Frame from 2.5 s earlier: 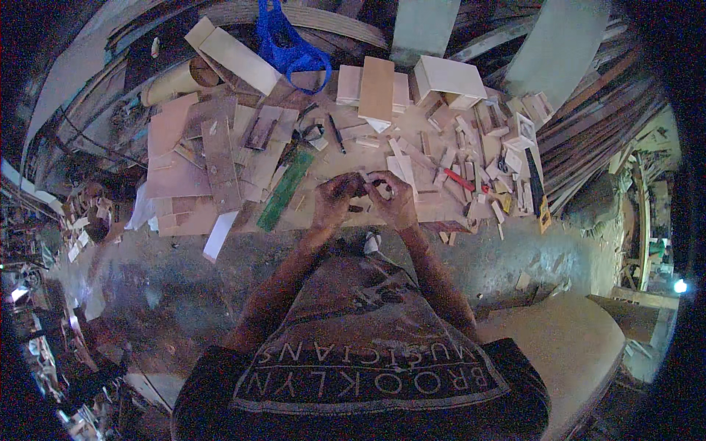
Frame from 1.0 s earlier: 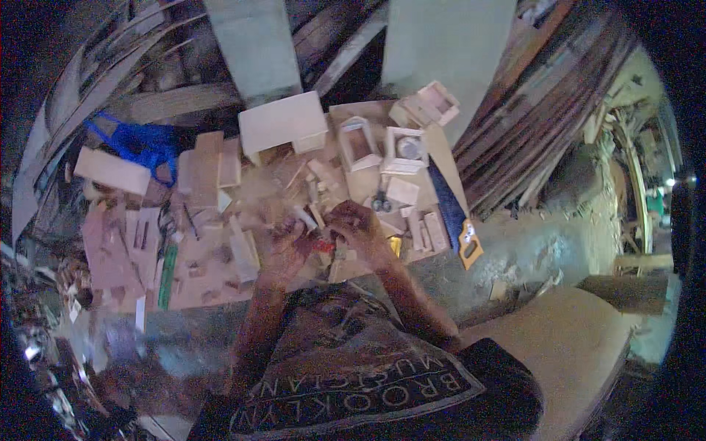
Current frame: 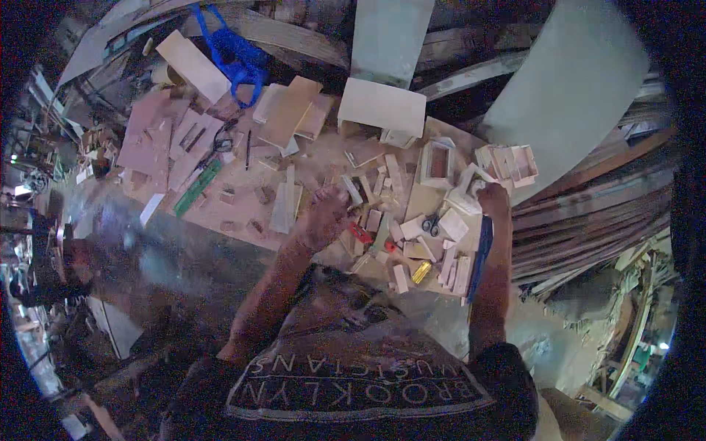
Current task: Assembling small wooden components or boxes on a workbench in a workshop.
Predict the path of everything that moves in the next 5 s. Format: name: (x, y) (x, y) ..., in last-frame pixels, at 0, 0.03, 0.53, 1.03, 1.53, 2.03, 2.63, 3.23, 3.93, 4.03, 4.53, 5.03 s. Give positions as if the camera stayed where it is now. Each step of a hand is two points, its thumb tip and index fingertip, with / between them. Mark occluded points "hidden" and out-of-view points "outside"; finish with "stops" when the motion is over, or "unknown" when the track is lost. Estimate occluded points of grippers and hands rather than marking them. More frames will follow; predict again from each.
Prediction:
small wooden box component: (351, 191) (352, 190) (361, 195) (356, 204) (332, 215) (307, 227) (312, 232) (324, 232) (338, 208) (340, 206) (353, 190) (327, 180)
left hand: (322, 189)/(327, 181) (322, 187)/(330, 180) (347, 200)/(351, 189) (346, 208)/(357, 192) (321, 213)/(349, 194) (287, 228)/(318, 200) (297, 233)/(307, 220) (307, 232)/(332, 223) (351, 221)/(365, 204) (354, 220)/(367, 203) (353, 202)/(363, 189) (323, 192)/(330, 182)
right hand: (482, 192)/(482, 188) (481, 193)/(481, 189) (405, 238)/(406, 229) (391, 223)/(405, 196) (370, 231)/(400, 209) (350, 280)/(375, 255) (354, 283)/(360, 257) (360, 281)/(361, 251) (371, 254)/(388, 217) (372, 253)/(392, 215) (377, 245)/(395, 203) (351, 237)/(364, 208)

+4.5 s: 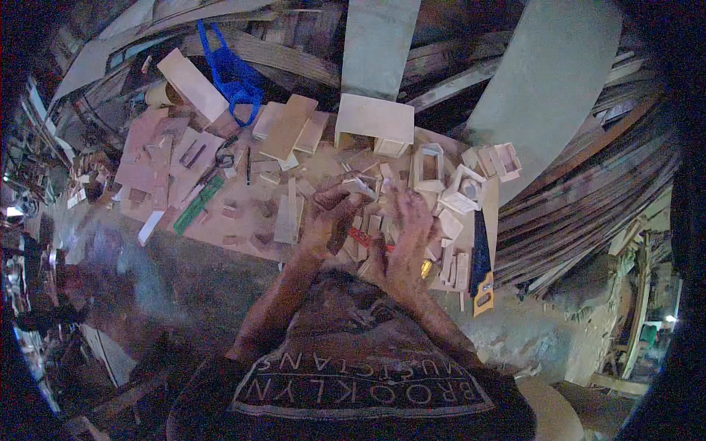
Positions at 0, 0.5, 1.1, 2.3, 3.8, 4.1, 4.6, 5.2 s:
small wooden box component: (357, 187) (332, 182) (294, 175) (275, 171) (238, 204) (227, 203) (208, 202) (214, 214)
left hand: (359, 198)/(366, 187) (329, 192)/(335, 184) (286, 186)/(291, 175) (263, 178)/(265, 167) (230, 204)/(238, 202) (222, 215)/(225, 203) (207, 219)/(206, 204) (211, 231)/(209, 217)
right hand: (385, 235)/(399, 192) (359, 230)/(371, 199) (302, 194)/(302, 174) (287, 174)/(298, 163) (253, 210)/(244, 202) (245, 215)/(233, 205) (211, 223)/(211, 202) (215, 234)/(219, 205)

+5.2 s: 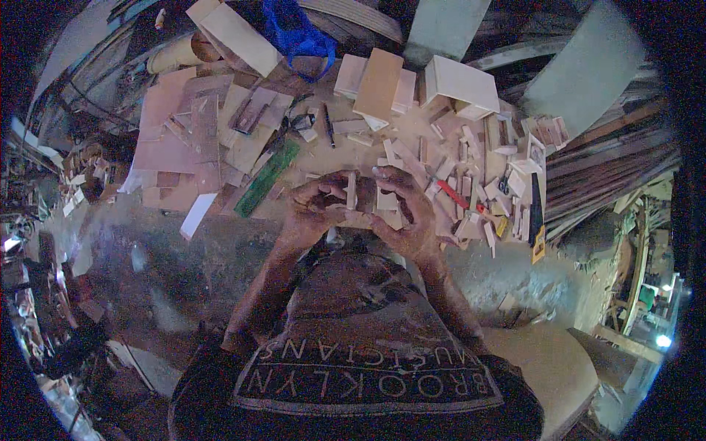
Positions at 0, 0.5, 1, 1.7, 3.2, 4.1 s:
small wooden box component: (360, 193) (367, 211) (347, 238) (294, 200) (302, 200) (307, 198)
left hand: (349, 213)/(344, 196) (356, 229)/(351, 215) (350, 253)/(340, 220) (302, 206)/(293, 186) (295, 212)/(296, 198) (296, 202)/(296, 197)
right hand: (371, 218)/(380, 182) (375, 233)/(387, 193) (373, 263)/(381, 227) (368, 252)/(373, 227) (308, 200)/(302, 190) (310, 201)/(308, 197)

